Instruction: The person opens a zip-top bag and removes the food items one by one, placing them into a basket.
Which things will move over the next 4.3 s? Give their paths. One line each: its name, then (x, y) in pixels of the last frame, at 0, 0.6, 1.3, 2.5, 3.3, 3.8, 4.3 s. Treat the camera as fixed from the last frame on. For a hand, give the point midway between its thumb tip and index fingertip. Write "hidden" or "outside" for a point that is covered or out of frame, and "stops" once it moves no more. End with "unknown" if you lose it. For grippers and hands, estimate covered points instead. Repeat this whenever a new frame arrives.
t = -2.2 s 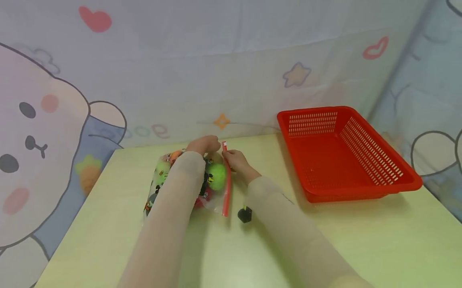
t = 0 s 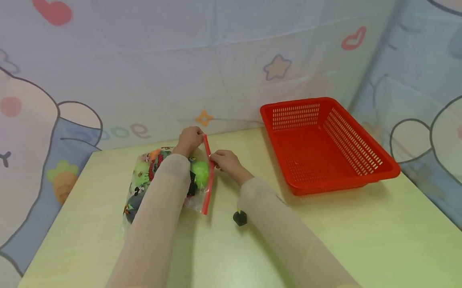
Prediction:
right hand: (210, 159) (212, 168) (212, 176) (209, 177) (206, 190) (207, 205) (206, 205)

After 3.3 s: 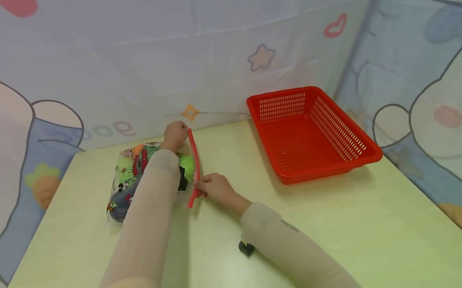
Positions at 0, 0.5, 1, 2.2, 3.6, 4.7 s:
light green toy cabbage: (186, 166) (186, 166) (186, 166) (186, 166) hidden (262, 140)
left hand: (189, 131) (188, 129) (190, 133) (191, 163) stops
right hand: (195, 185) (196, 200) (196, 201) (205, 196) (191, 169) (250, 139)

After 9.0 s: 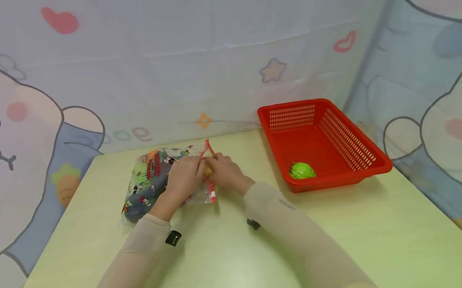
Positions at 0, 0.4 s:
pale yellow toy potato: (209, 169) (217, 164)

